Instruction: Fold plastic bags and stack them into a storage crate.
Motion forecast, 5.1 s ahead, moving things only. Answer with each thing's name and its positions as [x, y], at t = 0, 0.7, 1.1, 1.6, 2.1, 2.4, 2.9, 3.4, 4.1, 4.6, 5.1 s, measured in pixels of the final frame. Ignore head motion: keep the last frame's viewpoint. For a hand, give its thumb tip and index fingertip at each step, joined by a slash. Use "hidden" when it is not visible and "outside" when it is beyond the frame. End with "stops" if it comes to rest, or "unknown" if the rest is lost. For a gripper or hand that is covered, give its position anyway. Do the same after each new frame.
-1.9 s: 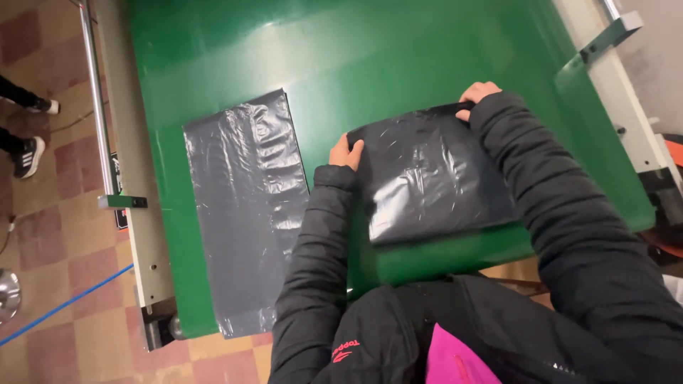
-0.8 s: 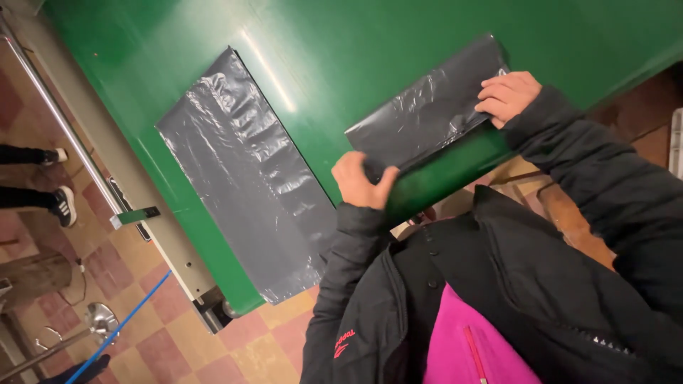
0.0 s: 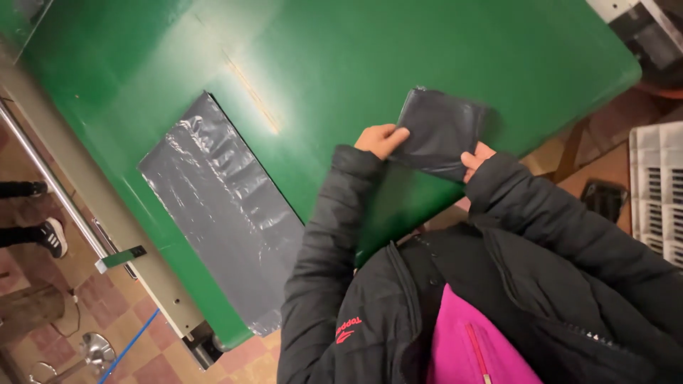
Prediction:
dark gray plastic bag: [224, 208] [246, 237] [245, 239] [275, 214] [278, 205] [271, 214] [284, 222] [278, 237] [280, 237] [316, 215] [355, 206]
left hand: [402, 127]/[403, 141] [317, 310]/[284, 297] [252, 348]/[245, 338] [178, 246]/[179, 241] [183, 213]/[160, 209] [185, 238]/[223, 217] [174, 289]/[208, 258] [199, 252]/[239, 229] [265, 310]/[260, 308] [271, 234]/[267, 226] [305, 242]/[297, 237]
right hand: [463, 153]/[455, 142] [346, 277]/[320, 275] [320, 293]/[297, 297] [264, 181]/[261, 172] [250, 164]/[243, 145] [243, 191]/[238, 183] [245, 207]/[241, 195] [270, 245]/[255, 245] [280, 299]/[254, 292] [321, 234]/[321, 227] [365, 223]/[385, 194]

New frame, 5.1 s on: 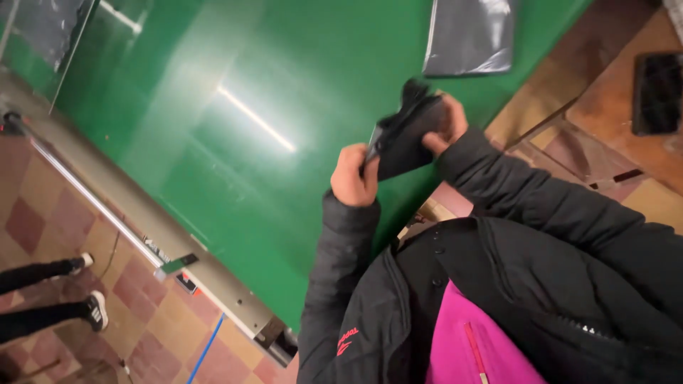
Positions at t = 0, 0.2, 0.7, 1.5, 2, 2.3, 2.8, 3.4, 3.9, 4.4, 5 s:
dark gray plastic bag: [470, 36] [470, 36] [471, 31] outside hidden hidden hidden hidden hidden hidden hidden
dark gray plastic bag: [408, 133] [465, 33] [472, 26] outside hidden hidden hidden hidden hidden hidden hidden
dark gray plastic bag: hidden hidden hidden hidden outside outside outside [424, 30] [392, 32] [391, 18] [413, 39]
left hand: [374, 155]/[365, 150] [418, 27]/[403, 25] [459, 2]/outside outside [634, 89]/[640, 65] [546, 129]/[532, 101] [482, 152]/[462, 117] [471, 118]/[471, 102] [308, 56]/[299, 64] [360, 32]/[365, 32] [410, 122]/[381, 102]
right hand: [427, 137]/[441, 96] [500, 29]/outside [491, 19]/outside outside outside outside [556, 46]/[515, 72] [584, 20]/outside outside outside [471, 24]/[464, 24]

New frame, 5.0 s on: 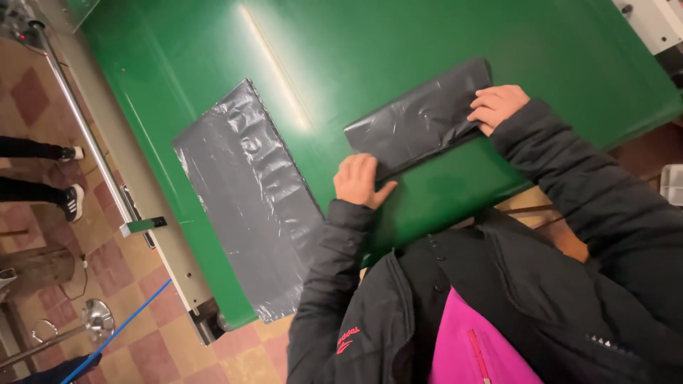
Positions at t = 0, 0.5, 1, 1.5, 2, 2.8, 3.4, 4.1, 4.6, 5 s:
dark gray plastic bag: [419, 119] [453, 123] [466, 123] [458, 120] stops
dark gray plastic bag: [251, 201] [251, 201] [251, 201] [256, 230] [267, 222] [275, 172] [270, 204] [296, 208] [315, 191] [323, 189]
left hand: [392, 182]/[374, 157] [441, 186]/[433, 184] [436, 114]/[423, 114] [317, 300]/[298, 286] [251, 328]/[251, 317] [192, 161]/[172, 159] [187, 225]/[219, 206] [273, 273]/[280, 263] [254, 170]/[282, 176] [282, 201]/[276, 191]
right hand: [480, 120]/[473, 117] [442, 185]/[421, 168] [486, 132]/[475, 124] [358, 278]/[333, 263] [361, 265]/[355, 259] [256, 123]/[249, 104] [285, 218]/[274, 218] [295, 264]/[276, 257] [318, 222]/[316, 213] [342, 187]/[332, 192]

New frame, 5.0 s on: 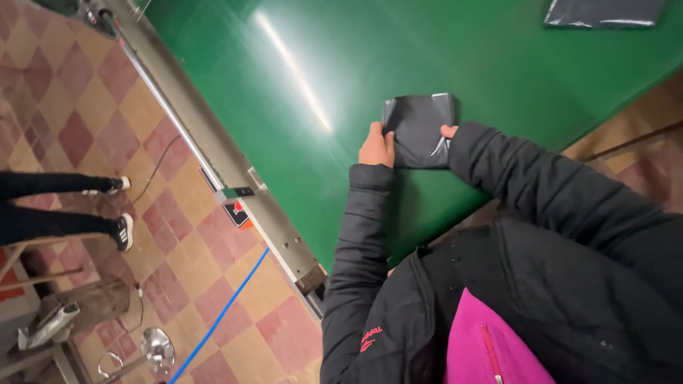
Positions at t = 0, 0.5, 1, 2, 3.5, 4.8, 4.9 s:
dark gray plastic bag: [603, 13] [603, 13] [579, 17] outside hidden hidden hidden
dark gray plastic bag: [418, 131] [514, 60] [582, 6] outside hidden hidden hidden
left hand: [395, 132]/[385, 125] [500, 55]/[472, 36] outside outside [607, 120]/[598, 81] [405, 20]/[402, 30] [411, 11]/[403, 22]
right hand: [440, 125]/[426, 135] [549, 50]/[592, 12] outside outside outside outside outside

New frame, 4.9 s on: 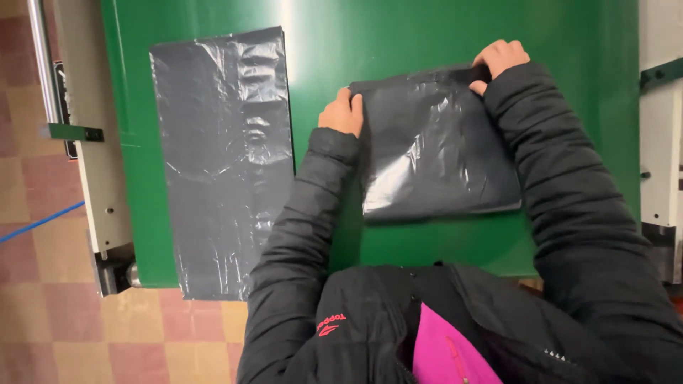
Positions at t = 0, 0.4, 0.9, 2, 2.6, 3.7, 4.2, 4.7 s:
dark gray plastic bag: [435, 145] [431, 142] [424, 186] [462, 203] stops
dark gray plastic bag: [224, 162] [224, 162] [224, 162] [224, 162] [180, 236] [242, 161] [207, 167] [180, 214]
left hand: [360, 95]/[351, 96] [422, 136]/[425, 127] [343, 162]/[363, 153] [440, 186]/[424, 178] [278, 304]/[267, 282] [171, 99]/[168, 97] [152, 137]/[208, 135] [171, 233]/[144, 212]
right hand: [472, 85]/[479, 68] [462, 88]/[468, 61] [480, 209]/[471, 203] [482, 211]/[459, 201] [308, 302]/[292, 289] [267, 97]/[270, 91] [237, 132]/[234, 124] [263, 219]/[252, 213]

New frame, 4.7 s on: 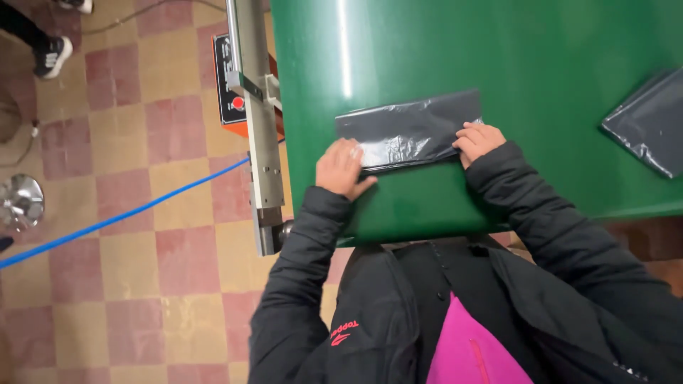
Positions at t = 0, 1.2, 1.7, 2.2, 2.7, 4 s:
dark gray plastic bag: [651, 123] [651, 123] [667, 145] outside outside outside
dark gray plastic bag: [409, 132] [591, 134] [634, 141] [655, 131] outside outside
left hand: [368, 171]/[353, 144] [601, 115]/[581, 108] [664, 119]/[644, 112] outside outside outside
right hand: [463, 151]/[456, 144] [642, 137]/[681, 129] outside outside outside outside

